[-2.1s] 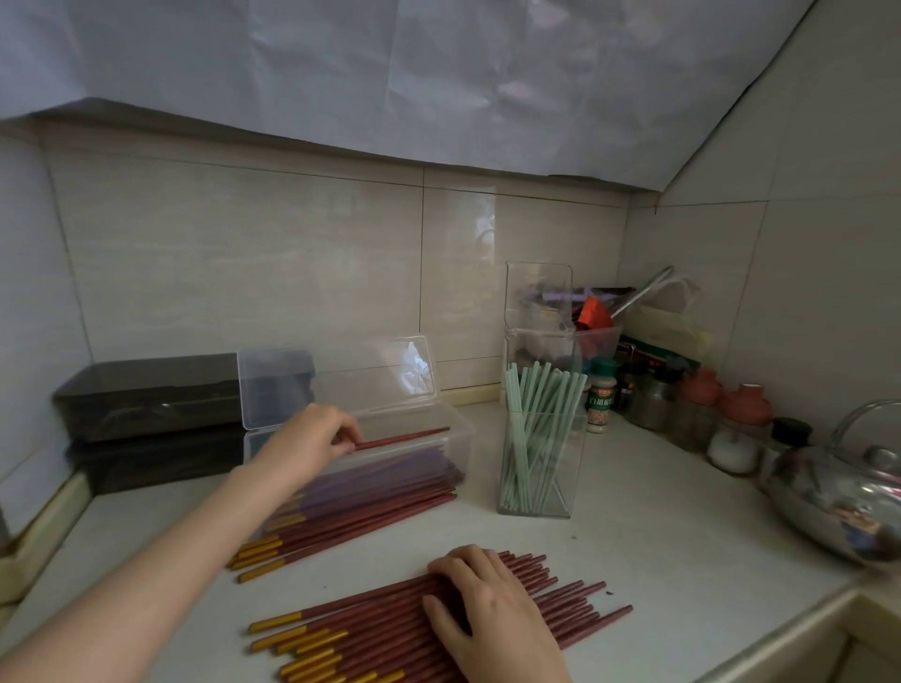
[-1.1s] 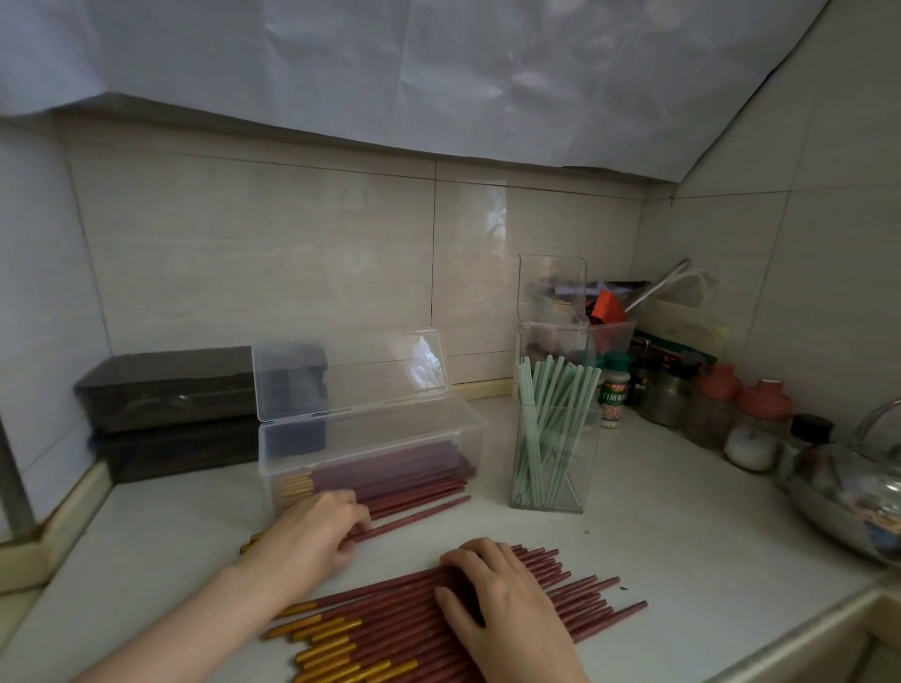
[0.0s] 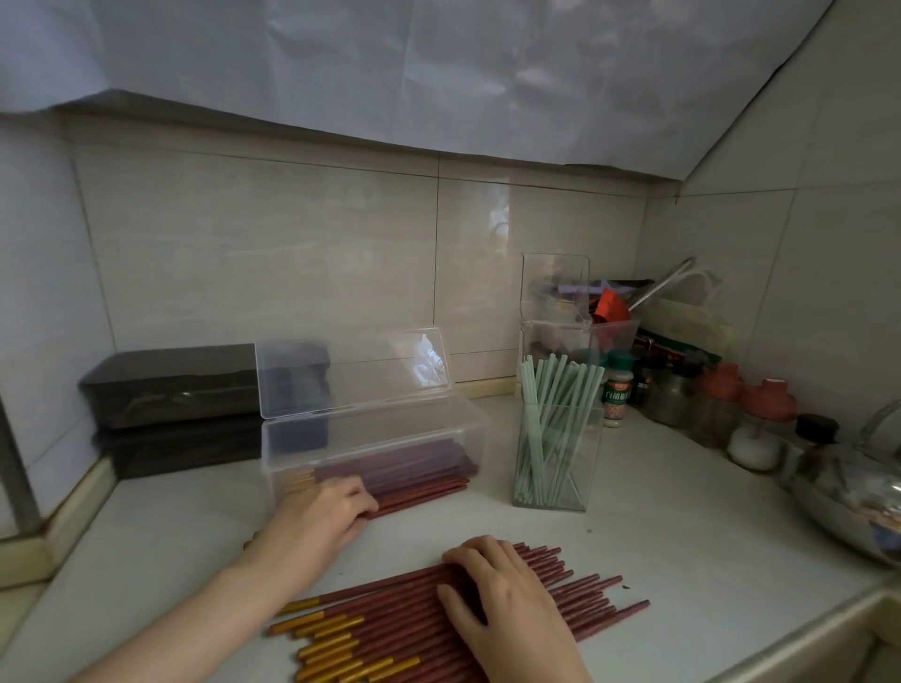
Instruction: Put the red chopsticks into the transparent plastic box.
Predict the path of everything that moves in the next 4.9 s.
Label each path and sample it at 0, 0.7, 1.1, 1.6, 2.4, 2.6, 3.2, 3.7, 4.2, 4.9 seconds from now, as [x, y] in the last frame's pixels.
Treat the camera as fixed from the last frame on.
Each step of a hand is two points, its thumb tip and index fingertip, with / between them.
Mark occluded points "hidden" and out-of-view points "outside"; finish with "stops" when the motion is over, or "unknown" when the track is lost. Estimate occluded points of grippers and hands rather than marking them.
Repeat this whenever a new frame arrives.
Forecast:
red chopstick with gold end: hidden [365, 530] [370, 530] [375, 429] hidden hidden hidden hidden hidden hidden
red chopstick with gold end: hidden hidden hidden [370, 541] [373, 539] [384, 497] hidden hidden hidden hidden
red chopstick with gold end: hidden hidden hidden hidden hidden hidden [357, 521] [358, 520] [379, 477] hidden
left hand: [356, 556]/[374, 533] [367, 535]/[384, 524] [366, 519]/[388, 506] [375, 429]/[387, 414] [334, 618]/[374, 572] [357, 533]/[384, 506] [372, 429]/[378, 423] [350, 565]/[369, 546] [374, 481]/[392, 466] [374, 429]/[381, 422]
right hand: [429, 595]/[427, 580] [432, 592]/[430, 562] [430, 597]/[429, 576] stops

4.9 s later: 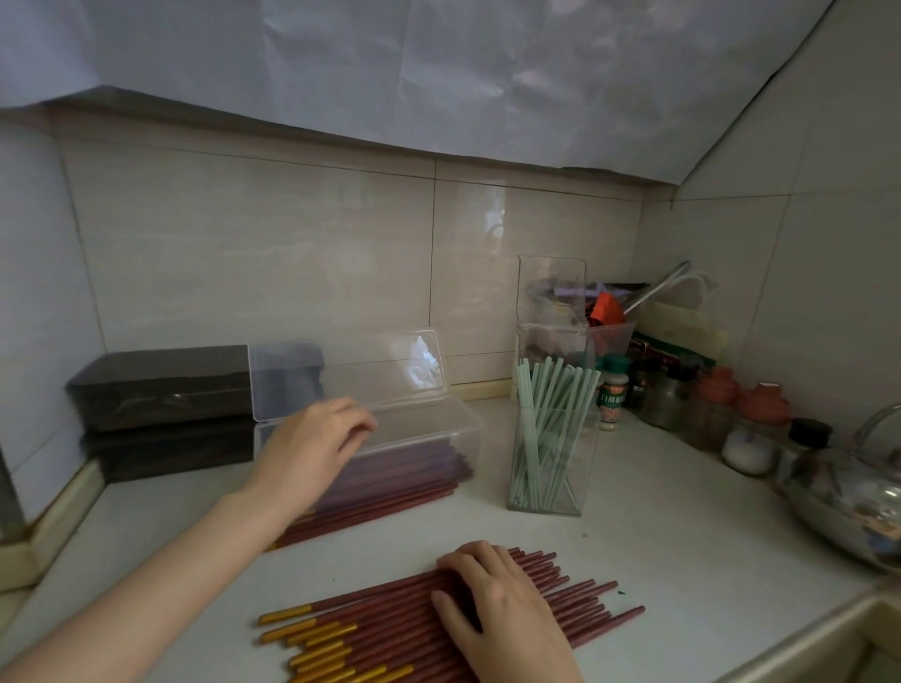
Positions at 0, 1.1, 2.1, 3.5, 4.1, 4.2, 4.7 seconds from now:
red chopstick with gold end: hidden [351, 515] [368, 535] hidden hidden hidden hidden
red chopstick with gold end: [386, 587] [386, 587] [386, 587] [368, 517] hidden hidden hidden
left hand: [368, 432]/[376, 426] [363, 418]/[377, 404] [357, 552]/[359, 534] [351, 522]/[366, 516] [336, 436]/[346, 432] [339, 428]/[345, 419] [365, 591]/[380, 587]
right hand: [423, 607]/[423, 582] [422, 608]/[425, 581] [421, 610]/[421, 587] [432, 603]/[433, 553] [428, 609]/[428, 580] [427, 607]/[427, 579] [434, 604]/[431, 559]

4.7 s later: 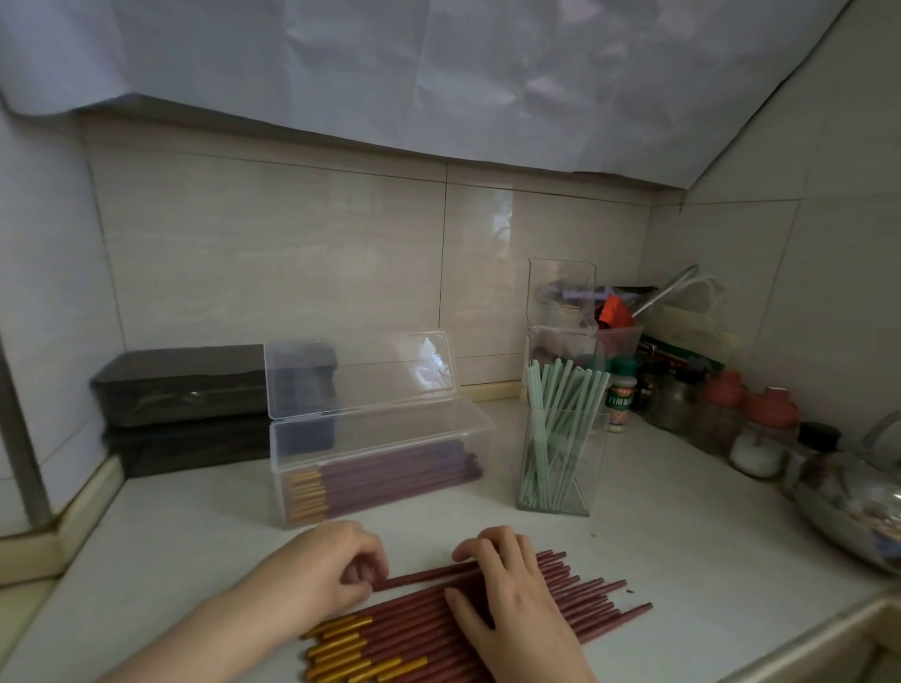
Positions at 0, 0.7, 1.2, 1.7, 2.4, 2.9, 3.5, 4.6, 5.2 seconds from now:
red chopstick with gold end: [401, 580] [400, 441] hidden hidden hidden hidden hidden hidden hidden
red chopstick with gold end: hidden [428, 592] [418, 591] [386, 391] hidden hidden hidden hidden hidden
red chopstick with gold end: hidden hidden hidden [442, 594] [442, 594] [415, 581] hidden hidden hidden
left hand: [380, 585]/[394, 581] [376, 417]/[379, 403] [385, 604]/[393, 603] [342, 406]/[354, 402] [405, 582]/[409, 567] [374, 594]/[388, 593] [345, 445]/[346, 438] [340, 430]/[346, 427] [412, 525]/[422, 497]
right hand: [447, 598]/[443, 555] [440, 593]/[445, 581] [450, 595]/[446, 550] [445, 589]/[447, 563] [445, 591]/[445, 557] [451, 592]/[446, 544] [449, 591]/[445, 549] [448, 590]/[445, 532] [447, 590]/[439, 534]

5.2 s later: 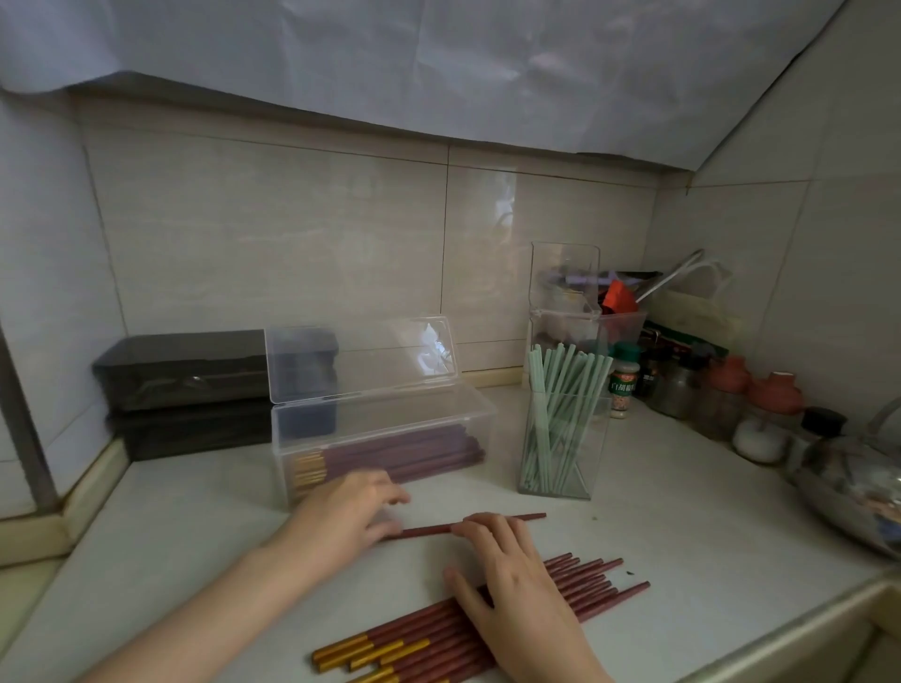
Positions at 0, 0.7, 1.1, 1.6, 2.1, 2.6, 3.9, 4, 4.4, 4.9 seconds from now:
red chopstick with gold end: [428, 531] [368, 397] hidden hidden hidden hidden hidden hidden hidden hidden
red chopstick with gold end: hidden [442, 605] [442, 605] [435, 597] [392, 382] hidden hidden hidden hidden hidden
red chopstick with gold end: hidden hidden hidden [439, 606] [432, 579] [431, 578] hidden hidden hidden hidden
red chopstick with gold end: hidden hidden hidden hidden hidden hidden [471, 612] [471, 612] [442, 575] [380, 396]
left hand: [413, 508]/[424, 481] [341, 402]/[355, 393] [414, 541]/[423, 531] [408, 614]/[415, 602] [361, 393]/[367, 388] [403, 485]/[407, 473] [439, 602]/[437, 590] [439, 638]/[442, 624] [393, 585]/[394, 580] [348, 410]/[348, 403]
right hand: [448, 571]/[440, 516] [454, 573]/[444, 517] [452, 569]/[446, 515] [446, 572]/[449, 503] [442, 571]/[440, 560] [445, 566]/[445, 551] [455, 563]/[451, 525] [459, 567]/[451, 526] [446, 561]/[449, 516] [450, 573]/[450, 558]

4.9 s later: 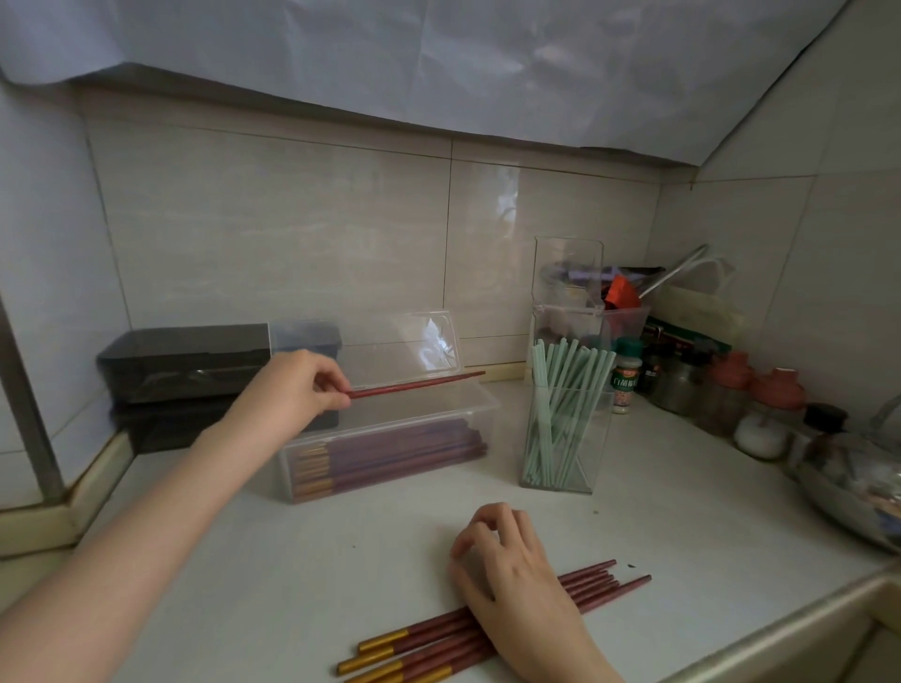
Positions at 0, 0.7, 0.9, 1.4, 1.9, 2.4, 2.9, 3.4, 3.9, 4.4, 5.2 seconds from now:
red chopstick with gold end: hidden hidden [464, 615] [393, 406] hidden hidden hidden hidden hidden hidden hidden
red chopstick with gold end: hidden hidden hidden [453, 590] [448, 581] [426, 555] [371, 413] hidden hidden hidden hidden
red chopstick with gold end: hidden hidden hidden hidden hidden [475, 632] [475, 632] [475, 632] [423, 555] [374, 405] hidden
left hand: [351, 403]/[351, 396] [437, 632]/[440, 611] [440, 637]/[439, 624] [342, 430]/[346, 432] [365, 420]/[367, 417] [406, 558]/[415, 559] [348, 415]/[354, 411] [441, 664]/[437, 627] [384, 570]/[387, 568] [351, 415]/[350, 409] [436, 656]/[429, 645]
right hand: [453, 565]/[452, 550] [463, 560]/[455, 538] [464, 562]/[456, 539] [452, 555]/[450, 509] [449, 561]/[451, 556] [453, 557]/[455, 532] [453, 562]/[452, 532] [459, 553]/[458, 532] [455, 546]/[459, 496] [457, 557]/[461, 564] [459, 546]/[464, 558]

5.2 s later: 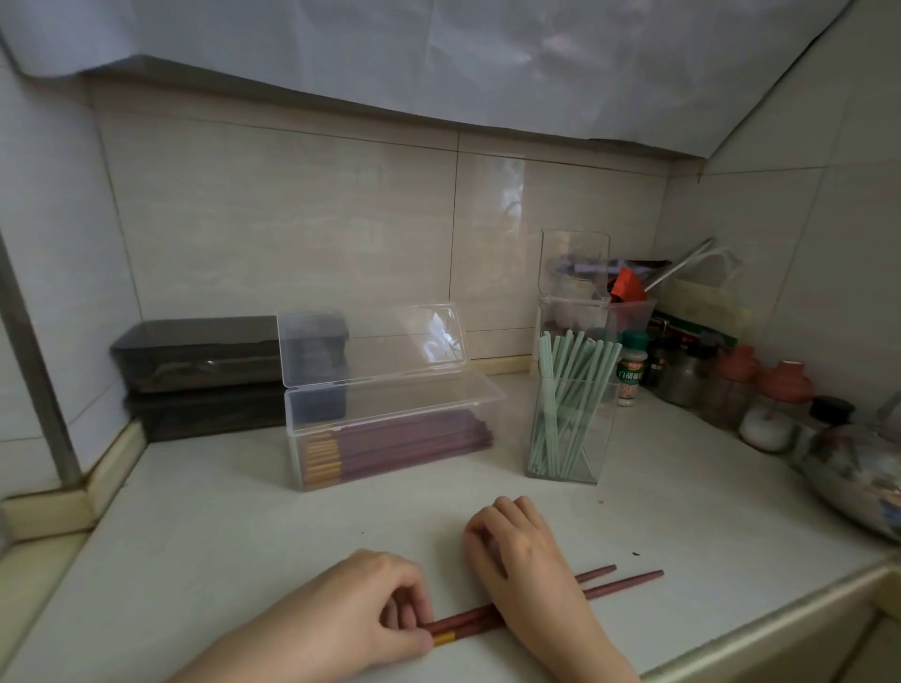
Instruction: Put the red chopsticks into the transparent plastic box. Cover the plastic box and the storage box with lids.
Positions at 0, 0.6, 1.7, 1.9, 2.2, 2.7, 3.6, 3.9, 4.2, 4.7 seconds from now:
transparent plastic box with hinged lid: [394, 421] [394, 421] [394, 421] [394, 421] [394, 421] [394, 421] [390, 472] [384, 509] [389, 495] [380, 501]
red chopstick with gold end: [481, 613] [401, 417] hidden hidden hidden hidden hidden hidden hidden hidden
red chopstick with gold end: [535, 611] [512, 587] [461, 554] [409, 473] [411, 378] hidden hidden hidden hidden hidden
left hand: [444, 636]/[438, 627] [363, 438]/[360, 435] [423, 567]/[420, 561] [376, 486]/[376, 486] [362, 404]/[362, 401] [342, 416]/[342, 418] [354, 478]/[367, 470] [324, 486]/[342, 480] [268, 389]/[275, 412] [229, 372]/[278, 400]
right hand: [467, 532]/[471, 545] [435, 571]/[447, 565] [458, 534]/[462, 543] [462, 534]/[458, 519] [460, 540]/[456, 528] [458, 543]/[459, 537] [522, 489]/[515, 471] [533, 418]/[532, 418] [487, 412]/[487, 427] [553, 354]/[502, 361]

